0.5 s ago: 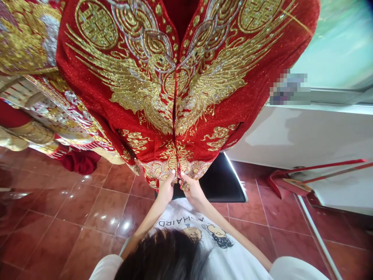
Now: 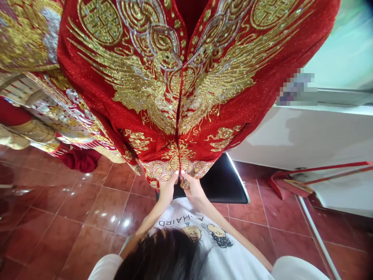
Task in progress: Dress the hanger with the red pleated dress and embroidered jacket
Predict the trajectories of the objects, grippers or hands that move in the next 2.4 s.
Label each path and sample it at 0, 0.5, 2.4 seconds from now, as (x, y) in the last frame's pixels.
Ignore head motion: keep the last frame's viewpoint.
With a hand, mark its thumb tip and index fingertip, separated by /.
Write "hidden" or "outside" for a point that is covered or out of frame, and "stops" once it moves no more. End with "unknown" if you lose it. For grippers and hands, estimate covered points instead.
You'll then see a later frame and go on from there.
red jacket with gold phoenix embroidery: (180, 101) (182, 100) (174, 113)
right hand: (180, 172)/(185, 171) (178, 176)/(179, 181) (180, 81)/(181, 76)

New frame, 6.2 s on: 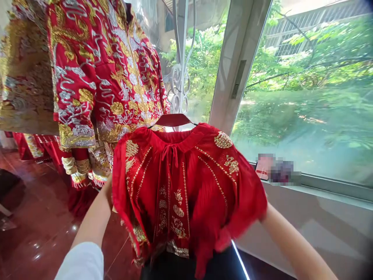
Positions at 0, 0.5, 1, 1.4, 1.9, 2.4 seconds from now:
red jacket with gold phoenix embroidery: (138, 233) (170, 236) (224, 241) stops
red pleated dress: (184, 191) (184, 191) (177, 197) (177, 194) (162, 198) (163, 188)

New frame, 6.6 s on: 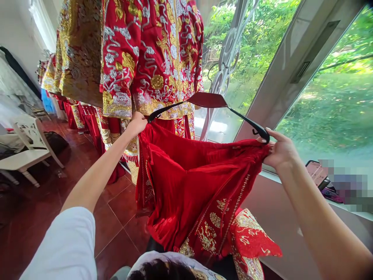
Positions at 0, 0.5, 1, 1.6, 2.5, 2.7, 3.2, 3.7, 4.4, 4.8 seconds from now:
red pleated dress: (195, 194) (191, 190) (190, 182) (197, 178) (192, 174) (194, 177) (193, 177) (196, 174) (196, 173) (204, 171)
dark red clothes hanger: (207, 100) (208, 100) (205, 99) (203, 95) (202, 96) (202, 96) (201, 95) (202, 97) (210, 95) (210, 95)
left hand: (146, 123)/(146, 126) (145, 96)/(145, 101) (189, 118)/(187, 119) (242, 108)/(231, 113) (236, 108)/(234, 110) (230, 107)/(231, 110) (167, 115)/(166, 117) (169, 79)/(168, 84) (178, 100)/(175, 105) (181, 101)/(177, 108)
right hand: (263, 131)/(265, 134) (260, 134)/(260, 134) (255, 132)/(255, 137) (266, 133)/(255, 140) (218, 140)/(217, 142) (219, 127)/(225, 134) (202, 97)/(211, 105) (201, 99)/(213, 105) (238, 109)/(245, 121) (243, 99)/(252, 112)

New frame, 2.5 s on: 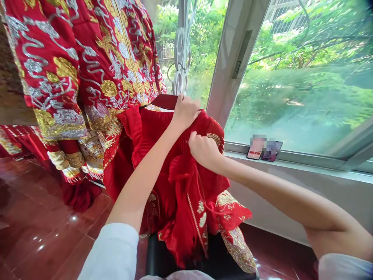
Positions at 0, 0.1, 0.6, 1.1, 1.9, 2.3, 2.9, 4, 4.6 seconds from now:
red pleated dress: (175, 183) (178, 185) (177, 185) (178, 181) (178, 181) (186, 176) (177, 180) (177, 180) (178, 185)
dark red clothes hanger: (168, 102) (167, 102) (167, 101) (167, 104) (175, 101) stops
left hand: (199, 109)/(198, 111) (195, 110)/(196, 112) (135, 126)/(134, 128) (128, 85)/(128, 92) (143, 108)/(142, 113) (147, 109)/(144, 116) (187, 100)/(174, 84) (149, 103)/(136, 114) (137, 114)/(135, 127)
right hand: (191, 142)/(190, 145) (190, 130)/(196, 135) (168, 102)/(178, 109) (167, 104)/(179, 108) (202, 111)/(209, 121) (204, 101)/(213, 112) (228, 116)/(228, 129) (208, 102)/(221, 112) (198, 109)/(200, 113)

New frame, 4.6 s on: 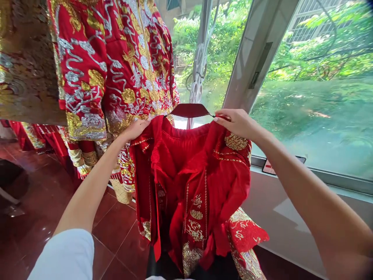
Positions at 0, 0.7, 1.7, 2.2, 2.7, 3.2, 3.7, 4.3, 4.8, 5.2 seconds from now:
red pleated dress: (189, 193) (186, 192) (188, 189) (187, 183) (186, 181) (184, 179) (187, 180) stops
left hand: (153, 120)/(149, 131) (147, 130)/(147, 132) (183, 182)/(186, 182) (174, 184)/(173, 174) (176, 187)/(176, 188) (174, 201)/(176, 205) (175, 205)/(177, 210) (178, 206)/(182, 209) (175, 199)/(173, 193) unknown
right hand: (214, 118)/(215, 121) (182, 156)/(180, 162) (185, 181)/(181, 179) (180, 186)/(175, 178) (180, 189)/(178, 188) (177, 199)/(176, 202) (177, 202)/(175, 207) (178, 198)/(181, 208) (178, 193)/(177, 200) (178, 195)/(176, 201)

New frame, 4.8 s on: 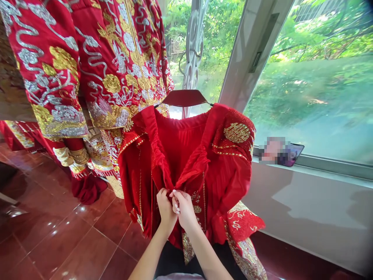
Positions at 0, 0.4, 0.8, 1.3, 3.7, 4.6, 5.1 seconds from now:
right hand: (173, 190)/(172, 197) (173, 192)/(171, 198) (175, 188)/(174, 194) (172, 184)/(170, 192) (171, 157)/(167, 162) (186, 171)/(185, 176) (178, 173)/(175, 173)

